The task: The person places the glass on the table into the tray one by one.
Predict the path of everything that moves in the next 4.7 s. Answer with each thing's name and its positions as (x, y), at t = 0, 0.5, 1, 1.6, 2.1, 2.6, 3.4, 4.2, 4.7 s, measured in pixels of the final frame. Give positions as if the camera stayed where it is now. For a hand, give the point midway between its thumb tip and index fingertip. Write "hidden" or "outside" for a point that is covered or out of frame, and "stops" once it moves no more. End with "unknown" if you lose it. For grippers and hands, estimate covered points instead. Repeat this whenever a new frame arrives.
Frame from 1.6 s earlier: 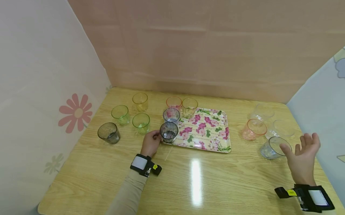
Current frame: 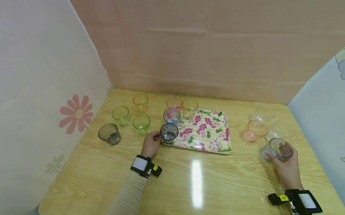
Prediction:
blue translucent glass: (277, 150) (277, 150) (271, 145) (248, 135) (221, 125) (201, 122) (191, 122) (189, 121) (189, 121)
right hand: (284, 149) (283, 148) (276, 144) (251, 134) (224, 124) (202, 122) (194, 121) stops

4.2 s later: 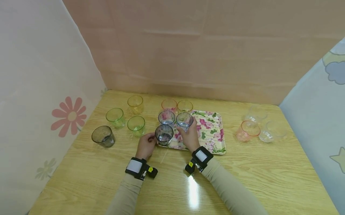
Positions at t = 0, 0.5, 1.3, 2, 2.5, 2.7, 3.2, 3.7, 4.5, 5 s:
right hand: (189, 122) (188, 121) (187, 122) (192, 123) (214, 121) (230, 121) (261, 122) (261, 127) (254, 130) (253, 130)

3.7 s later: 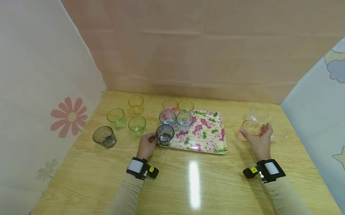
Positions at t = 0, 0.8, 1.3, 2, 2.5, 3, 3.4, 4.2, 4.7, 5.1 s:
pink translucent glass: (250, 130) (249, 130) (249, 130) (248, 129) (233, 127) (207, 135) (196, 138) (188, 138) (185, 137) (184, 137)
right hand: (262, 126) (255, 129) (254, 129) (253, 128) (236, 127) (209, 134) (197, 138) (188, 139) (185, 138) (185, 138)

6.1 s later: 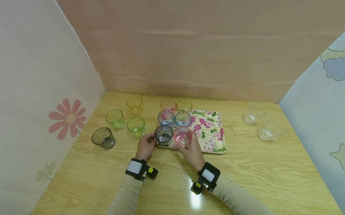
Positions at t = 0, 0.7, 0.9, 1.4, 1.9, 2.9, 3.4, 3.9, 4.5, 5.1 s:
left hand: (158, 138) (158, 137) (158, 137) (158, 137) (158, 137) (158, 137) (158, 137) (152, 138) (104, 127) (92, 134)
right hand: (183, 138) (182, 139) (182, 139) (186, 140) (199, 142) (228, 152) stops

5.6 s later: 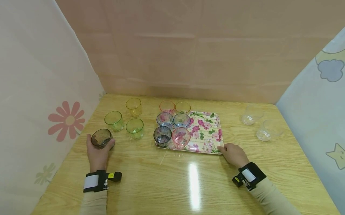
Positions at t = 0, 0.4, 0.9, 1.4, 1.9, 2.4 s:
smoky gray translucent glass: (103, 139) (103, 139) (104, 140) (112, 139) (122, 142) (158, 146)
left hand: (100, 137) (104, 137) (104, 136) (113, 136) (124, 141) (159, 146)
right hand: (226, 153) (226, 153) (226, 154) (225, 153) (234, 139) (229, 129)

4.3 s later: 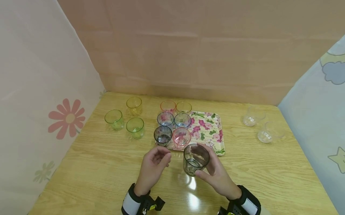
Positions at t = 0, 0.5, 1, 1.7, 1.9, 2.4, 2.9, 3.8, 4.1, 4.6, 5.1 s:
smoky gray translucent glass: (196, 159) (202, 158) (213, 142) (206, 117) (202, 115) (199, 113) stops
left hand: (172, 155) (151, 140) (158, 144) stops
right hand: (200, 159) (207, 158) (217, 142) (210, 117) (207, 115) (203, 114) (203, 112) (210, 114) (218, 120) (225, 137) (227, 155)

